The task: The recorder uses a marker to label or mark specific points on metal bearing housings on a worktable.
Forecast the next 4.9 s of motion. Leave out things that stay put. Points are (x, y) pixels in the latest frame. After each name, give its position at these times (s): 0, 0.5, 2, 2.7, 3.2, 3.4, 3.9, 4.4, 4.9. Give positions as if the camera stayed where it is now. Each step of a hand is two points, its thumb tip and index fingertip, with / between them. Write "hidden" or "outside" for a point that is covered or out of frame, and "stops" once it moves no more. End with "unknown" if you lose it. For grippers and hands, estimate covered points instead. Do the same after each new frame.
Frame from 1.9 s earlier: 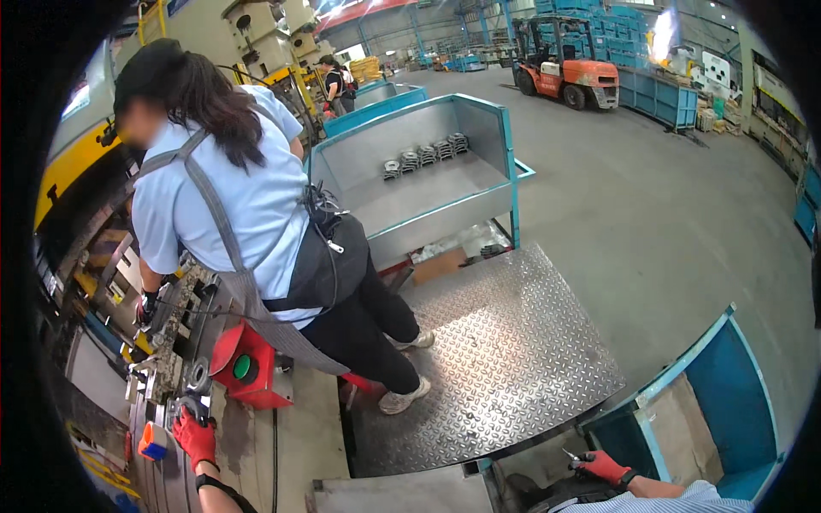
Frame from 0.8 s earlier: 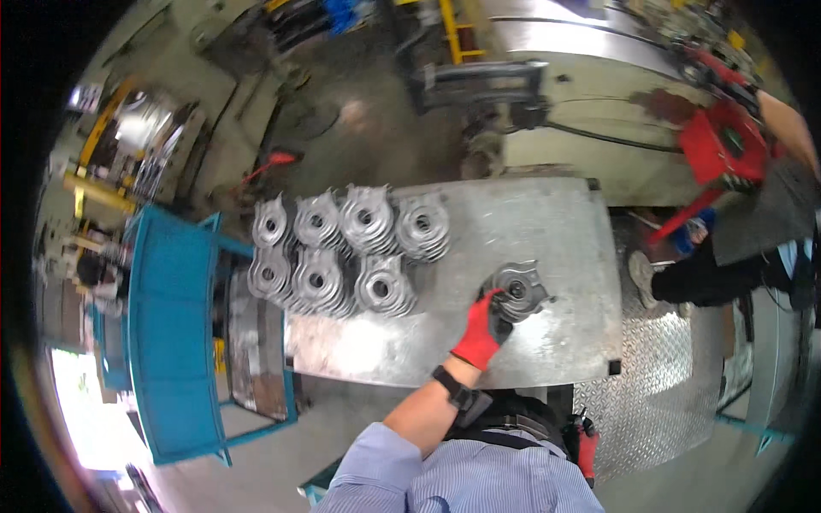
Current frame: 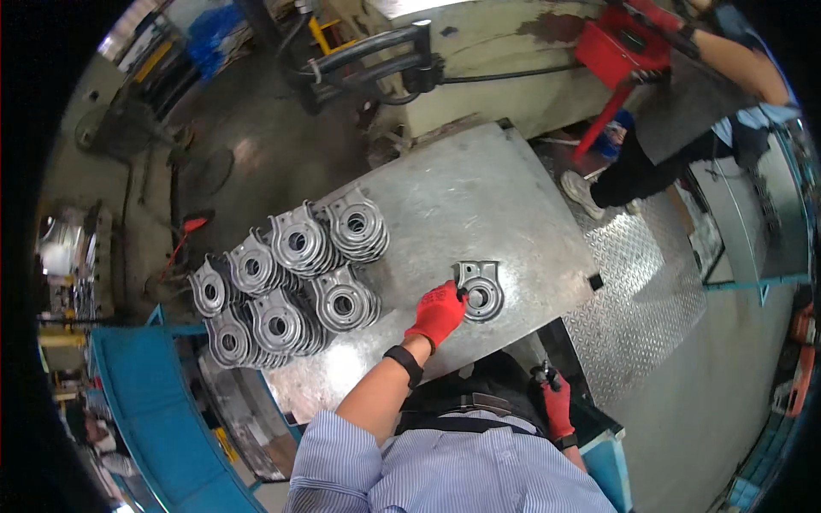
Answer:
black marker pen: (549, 374) (524, 383) (493, 362) (491, 362) (495, 359) (513, 359) (509, 357) (511, 362) (519, 365)
stamped metal bearing housing: (478, 294) (455, 315) (469, 323) (471, 323) (469, 324) (450, 333) (336, 302) (339, 300) (358, 305)
stamped metal bearing housing: (484, 289) (496, 288) (496, 288) (496, 288) (496, 288) (496, 288) (496, 288) (496, 288) (502, 281)
left hand: (473, 296)/(460, 291) (443, 319)/(434, 318) (466, 334)/(451, 335) (465, 332)/(449, 336) (468, 331)/(455, 333) (447, 336)/(433, 336) (330, 305)/(314, 293) (324, 304)/(310, 290) (491, 300)/(471, 291)
right hand: (547, 382)/(549, 373) (522, 392)/(525, 381) (496, 377)/(502, 359) (495, 376)/(501, 359) (498, 372)/(504, 356) (508, 369)/(516, 354) (504, 366)/(512, 351) (505, 369)/(513, 352) (515, 378)/(525, 363)

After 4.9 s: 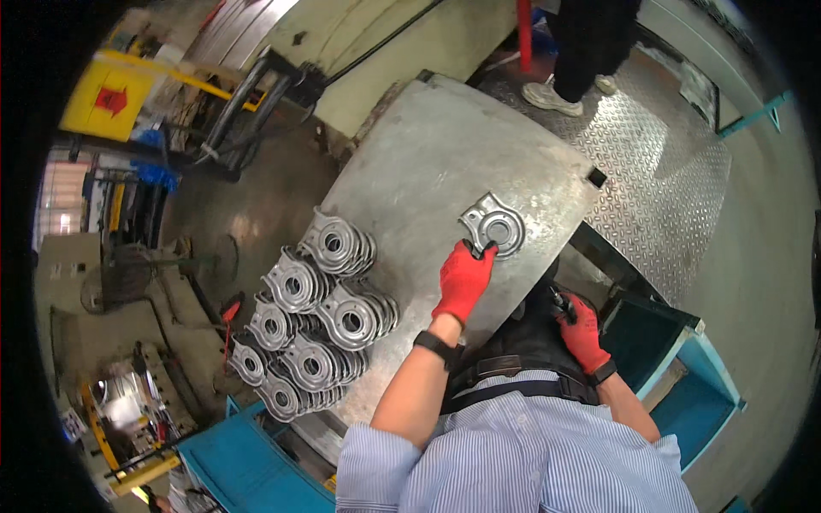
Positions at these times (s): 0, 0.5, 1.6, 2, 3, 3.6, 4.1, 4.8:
black marker pen: (562, 301) (551, 305) (534, 303) (533, 302) (556, 284) (579, 299) (584, 303) (593, 295)
stamped metal bearing housing: (495, 227) (496, 256) (497, 269) (497, 269) (497, 268) (382, 245) (301, 260) hidden
left hand: (498, 250)/(476, 250) (500, 262)/(475, 257) (501, 278)/(483, 273) (499, 278)/(484, 277) (496, 278)/(494, 277) (369, 258)/(357, 259) (326, 251)/(316, 254) (324, 174)/(300, 187)
right hand: (563, 316)/(566, 296) (554, 320)/(557, 299) (543, 319)/(545, 299) (541, 318)/(545, 302) (555, 301)/(564, 283) (577, 308)/(582, 290) (582, 312)/(590, 295) (589, 305)/(594, 294)

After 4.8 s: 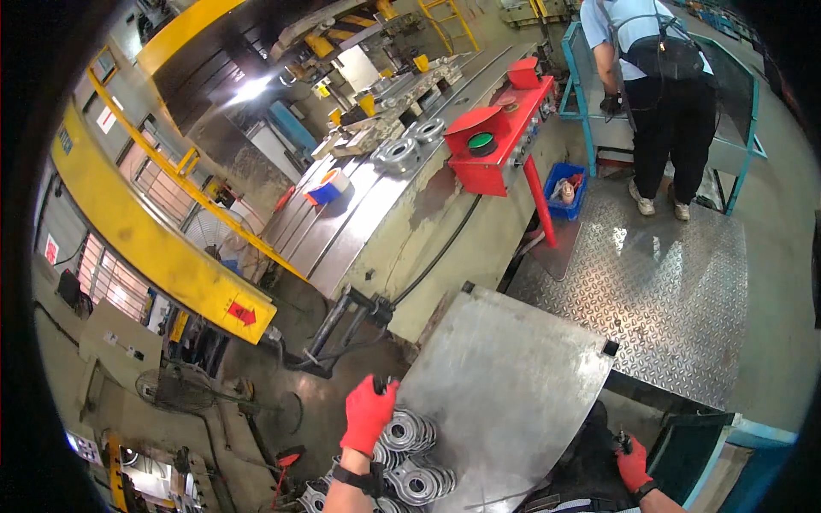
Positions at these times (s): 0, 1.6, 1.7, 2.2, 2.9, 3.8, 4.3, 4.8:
black marker pen: (625, 442) hidden hidden (653, 391) (624, 457) (568, 470) stops
stamped metal bearing housing: (396, 151) (409, 192) (460, 246) (513, 408) (516, 429) (524, 458) stops
stamped metal bearing housing: (399, 159) (412, 196) (465, 250) (518, 411) (528, 421) stops
left hand: (402, 383)/(383, 389) (448, 199)/(427, 173) (480, 253)/(448, 240) (520, 406)/(506, 404) (516, 436)/(510, 430) (528, 466)/(522, 464) stops
right hand: (621, 451)/(626, 441) (667, 390)/(670, 387) (663, 391)/(666, 387) (650, 397)/(651, 390) (620, 461)/(624, 449) (576, 480)/(576, 464) stops

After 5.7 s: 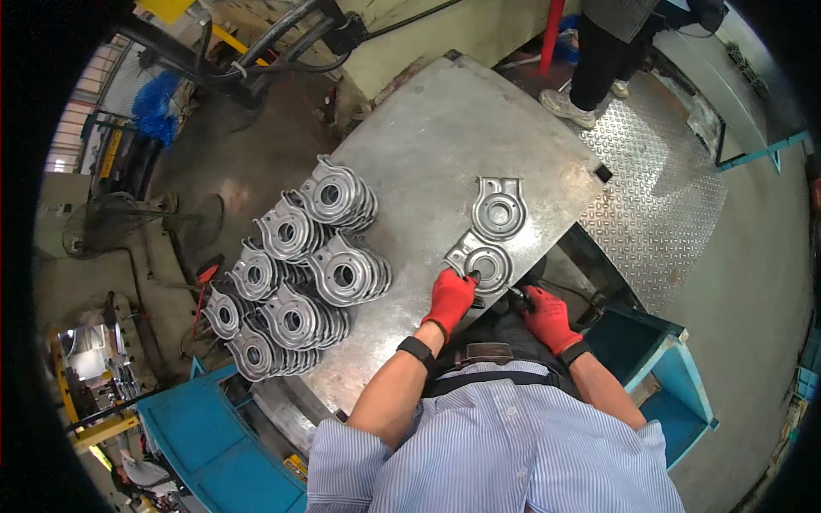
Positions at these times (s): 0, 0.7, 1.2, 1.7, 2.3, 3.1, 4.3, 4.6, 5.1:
black marker pen: (521, 295) (552, 288) (547, 291) (556, 296) (558, 299) (531, 290) (528, 287) (531, 282) (548, 279)
stamped metal bearing housing: (481, 264) (473, 286) (353, 385) (333, 388) stops
stamped metal bearing housing: (498, 210) (498, 210) (498, 210) (498, 210) (502, 219) (500, 254) (497, 252) (503, 248) (489, 303)
left hand: (481, 278)/(469, 280) (469, 295)/(458, 292) (351, 390)/(347, 394) (429, 293)/(412, 276) (502, 226)/(474, 207) (505, 265)/(470, 257) (503, 264)/(467, 258) (506, 261)/(470, 256) (494, 305)/(464, 296)
right hand: (529, 311)/(529, 291) (545, 297)/(550, 279) (547, 298)/(546, 282) (561, 305)/(564, 288) (559, 315)/(565, 295) (539, 307)/(543, 286) (532, 304)/(540, 285) (536, 300)/(542, 279) (561, 291)/(564, 279)

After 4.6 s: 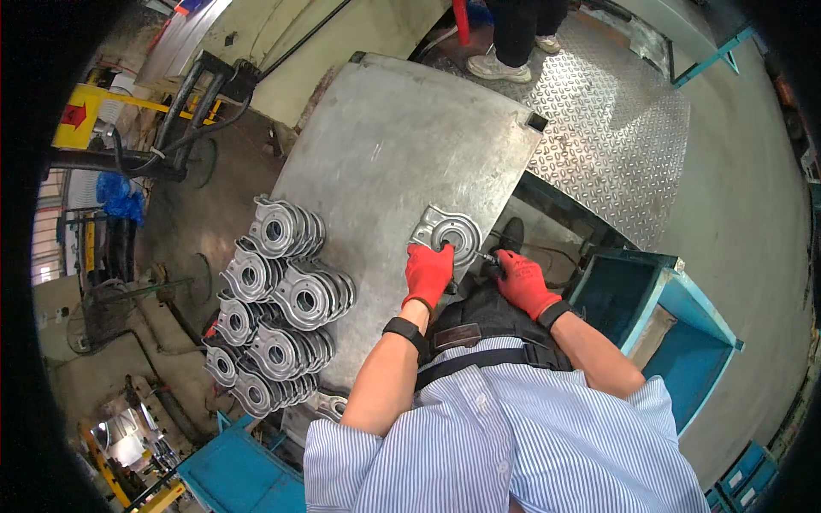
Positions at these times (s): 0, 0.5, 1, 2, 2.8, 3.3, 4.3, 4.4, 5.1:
black marker pen: (491, 259) (508, 252) (524, 244) (513, 245) (508, 255) (562, 252) (605, 241) (605, 241) (600, 215)
stamped metal bearing housing: (449, 236) (449, 294) (353, 416) (352, 414) (341, 409) hidden hidden hidden (334, 418)
stamped metal bearing housing: hidden hidden hidden hidden outside outside outside outside (404, 148)
stamped metal bearing housing: hidden hidden hidden hidden outside outside outside outside (396, 145)
left hand: (456, 247)/(422, 252) (453, 295)/(425, 294) (365, 421)/(342, 423) (345, 425)/(341, 420) (327, 397)/(321, 392) (336, 60)/(319, 39) outside outside (399, 129)/(394, 123)
right hand: (501, 276)/(502, 253) (525, 260)/(525, 246) (519, 251)/(518, 236) (512, 250)/(508, 240) (507, 269)/(510, 257) (559, 261)/(562, 249) (600, 249)/(603, 250) (601, 248)/(603, 249) (599, 221)/(604, 210)

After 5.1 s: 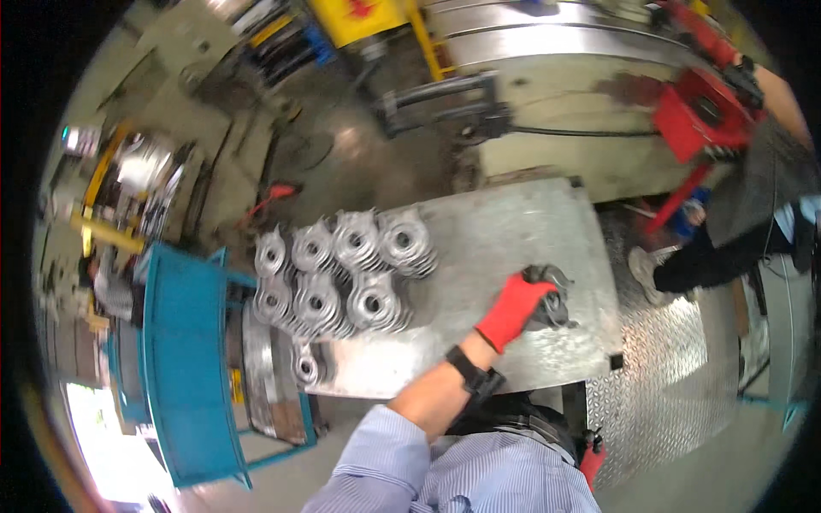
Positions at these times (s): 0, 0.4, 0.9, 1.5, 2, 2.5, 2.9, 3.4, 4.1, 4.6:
black marker pen: (595, 440) (600, 423) (551, 424) (528, 443) (519, 433) (514, 431) (503, 408) stops
stamped metal bearing housing: (549, 294) (536, 322) (523, 320) (523, 322) (460, 355) (479, 362) (494, 362) stops
stamped metal bearing housing: (548, 300) (525, 329) (525, 330) (516, 337) stops
left hand: (561, 285)/(562, 276) (538, 331)/(533, 323) (509, 329)/(509, 312) (510, 326)/(506, 316) (448, 362)/(437, 353) (476, 374)/(460, 359) (491, 370)/(477, 356) stops
right hand: (590, 443)/(601, 440) (595, 428)/(599, 421) (546, 434)/(556, 428) (521, 449)/(530, 444) (513, 437)/(525, 428) (507, 439)/(521, 427) (501, 424)/(514, 410) (497, 419)/(510, 406) stops

